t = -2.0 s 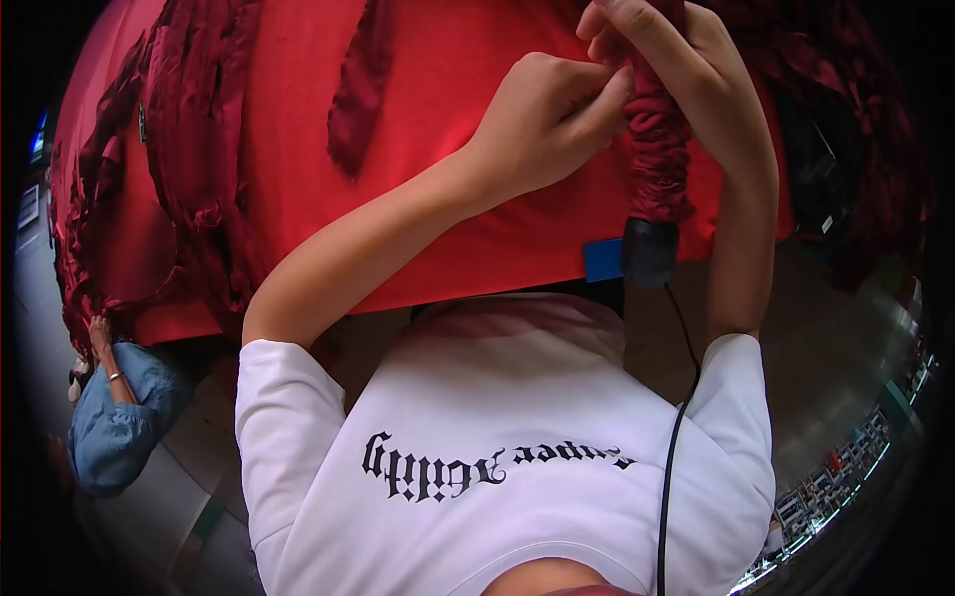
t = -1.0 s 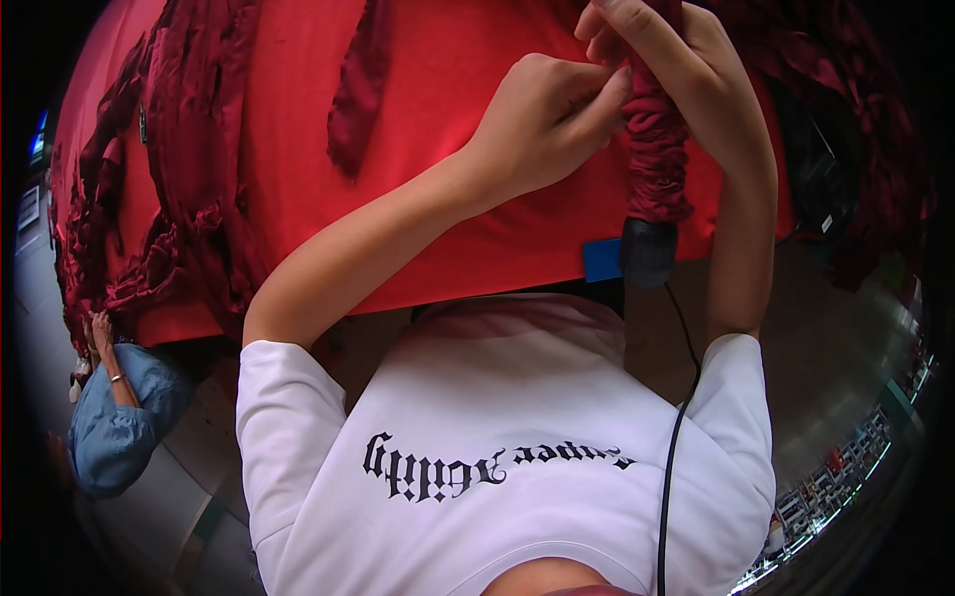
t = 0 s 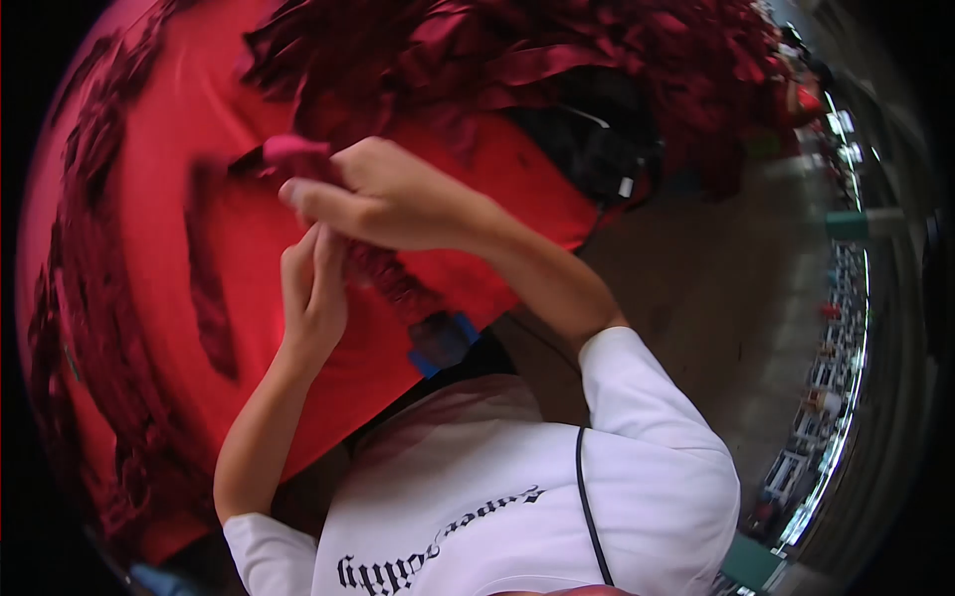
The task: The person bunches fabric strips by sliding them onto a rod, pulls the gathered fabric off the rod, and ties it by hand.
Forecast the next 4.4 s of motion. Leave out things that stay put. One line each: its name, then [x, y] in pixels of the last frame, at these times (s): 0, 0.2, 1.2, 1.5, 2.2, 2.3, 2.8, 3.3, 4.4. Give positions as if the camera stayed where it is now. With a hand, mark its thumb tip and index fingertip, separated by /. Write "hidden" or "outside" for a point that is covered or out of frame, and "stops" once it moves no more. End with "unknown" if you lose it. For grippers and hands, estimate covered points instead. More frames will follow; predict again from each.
burgundy satin fabric strip: [306, 161] [292, 177] [294, 164] [299, 175] [306, 188] [306, 195] [311, 208] [304, 205] [292, 167]
left hand: [317, 226]/[353, 250] [318, 234]/[343, 233] [353, 249]/[357, 305] [347, 251]/[361, 296] [346, 250]/[331, 320] [348, 265]/[328, 327] [277, 183]/[309, 228] [338, 272]/[338, 315] [268, 88]/[297, 84]
right hand: [300, 196]/[336, 215] [283, 203]/[339, 226] [284, 203]/[314, 234] [280, 191]/[301, 225] [305, 211]/[330, 211] [318, 219]/[344, 225] [334, 230]/[345, 259] [365, 265]/[353, 274] [374, 271]/[362, 279]

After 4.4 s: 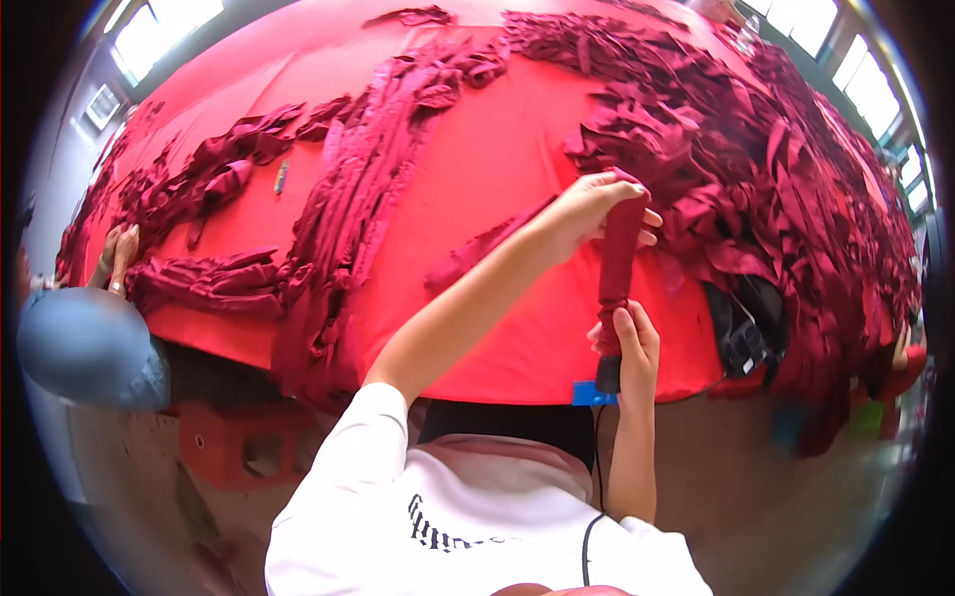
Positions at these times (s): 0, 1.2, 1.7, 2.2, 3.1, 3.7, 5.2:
burgundy satin fabric strip: [622, 231] [618, 238] [611, 251] [614, 250] [612, 251] [618, 259] [617, 263]
left hand: [639, 189]/[643, 196] [619, 267]/[592, 280] [620, 294]/[594, 316] [617, 224]/[601, 247] [608, 240]/[599, 256] [621, 228]/[599, 251] [588, 461]/[669, 468]
right hand: [623, 307]/[607, 310] [623, 271]/[620, 287] [626, 296]/[626, 316] [625, 300]/[623, 313] [623, 269]/[631, 300] [628, 292]/[631, 314] [626, 296]/[608, 305]

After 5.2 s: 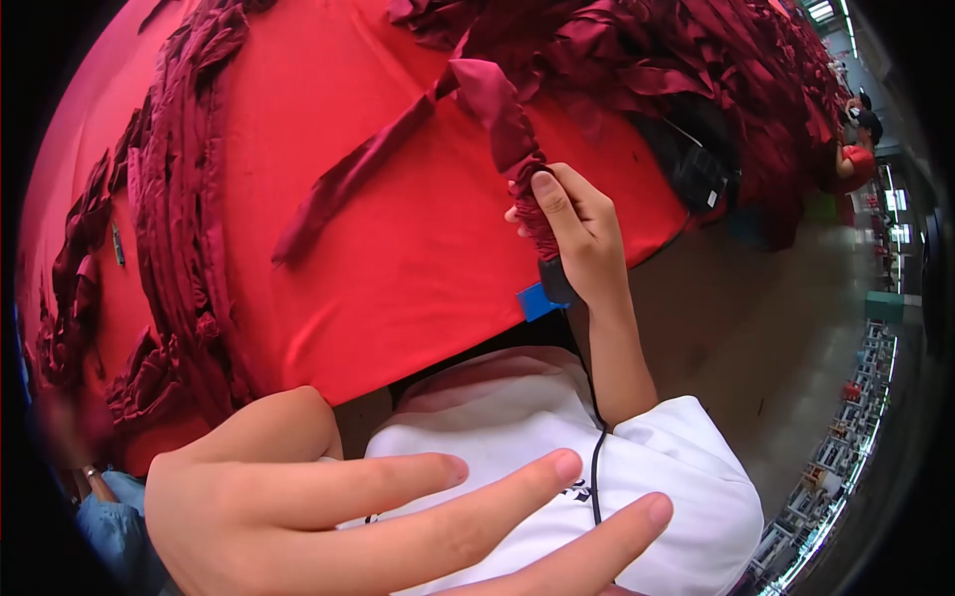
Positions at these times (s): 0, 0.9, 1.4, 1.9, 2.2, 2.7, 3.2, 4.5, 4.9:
left hand: outside outside outside/[416, 595] outside/[376, 582] outside/[374, 571] outside/[401, 549] outside/[378, 533] outside/[381, 440] outside/[382, 424]

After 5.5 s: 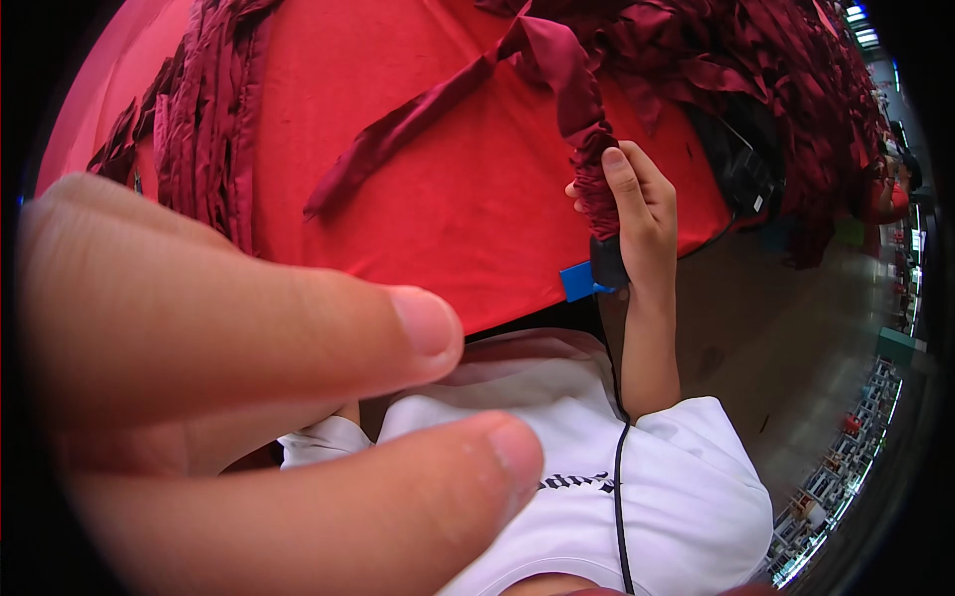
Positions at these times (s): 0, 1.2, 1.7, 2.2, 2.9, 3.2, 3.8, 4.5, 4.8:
left hand: outside/[701, 361] outside/[637, 240] outside/[633, 208] outside/[619, 196] outside/[540, 190] outside/[543, 168] outside/[499, 169] outside/[493, 180] outside/[487, 207]

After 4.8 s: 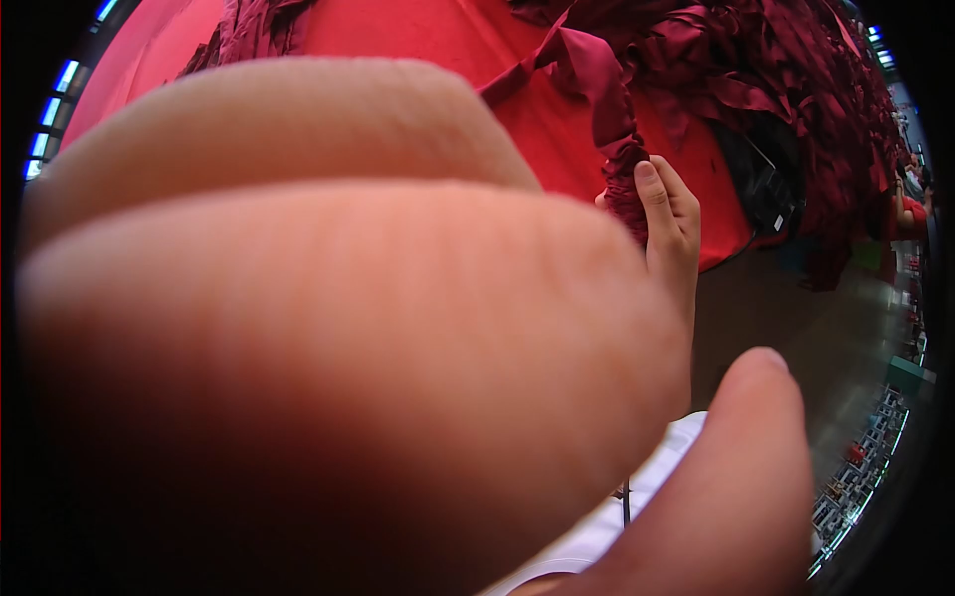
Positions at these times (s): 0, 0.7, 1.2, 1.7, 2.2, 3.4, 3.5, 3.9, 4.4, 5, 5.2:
left hand: outside/[591, 184] outside/[575, 186] outside/[578, 185] [481, 582]/[588, 196] [477, 563]/[576, 201] [465, 533]/[542, 234] [466, 529]/[541, 234] [456, 523]/[531, 242] [454, 517]/[526, 246] [428, 582]/[489, 306] outside/[502, 354]

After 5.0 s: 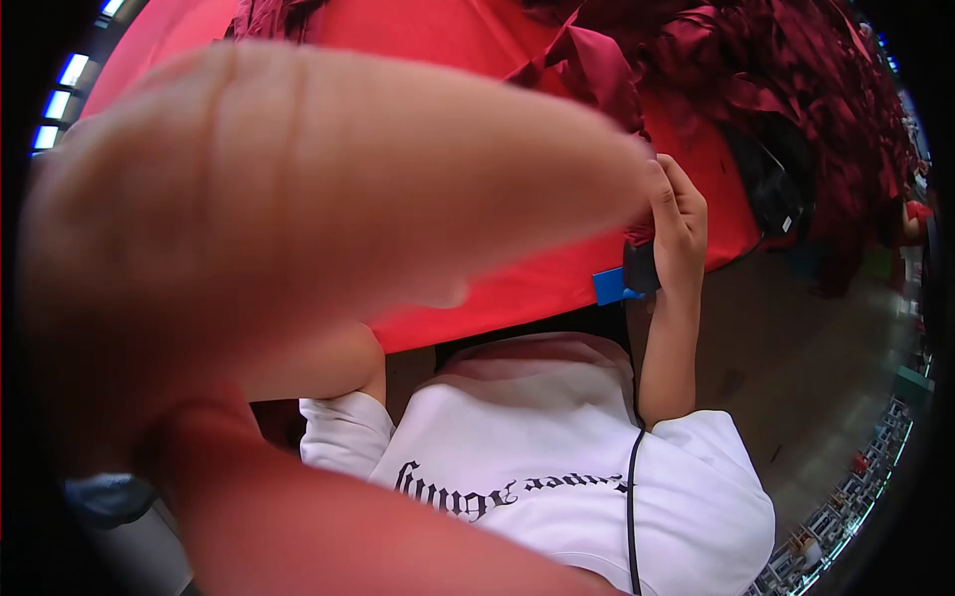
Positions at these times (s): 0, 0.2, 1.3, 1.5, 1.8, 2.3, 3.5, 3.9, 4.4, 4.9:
burgundy satin fabric strip: [619, 101] [620, 113] [619, 113] [619, 110] [619, 109] [619, 108] [613, 95] [615, 77] [620, 92] [626, 113]
left hand: [418, 553]/[488, 284] outside/[497, 327] [534, 582]/[599, 461] outside/[669, 469] [590, 568]/[660, 398] [530, 500]/[589, 357] [641, 136]/[560, 163] [630, 110]/[574, 144] [632, 111]/[592, 155] [631, 131]/[581, 171]
right hand: [657, 160]/[630, 174] [655, 159]/[628, 171] [654, 159]/[627, 176] [654, 160]/[628, 176] [655, 160]/[629, 173] [654, 160]/[629, 178] [652, 158]/[624, 168] [642, 165]/[626, 180] [650, 139]/[635, 146] [668, 166]/[654, 159]

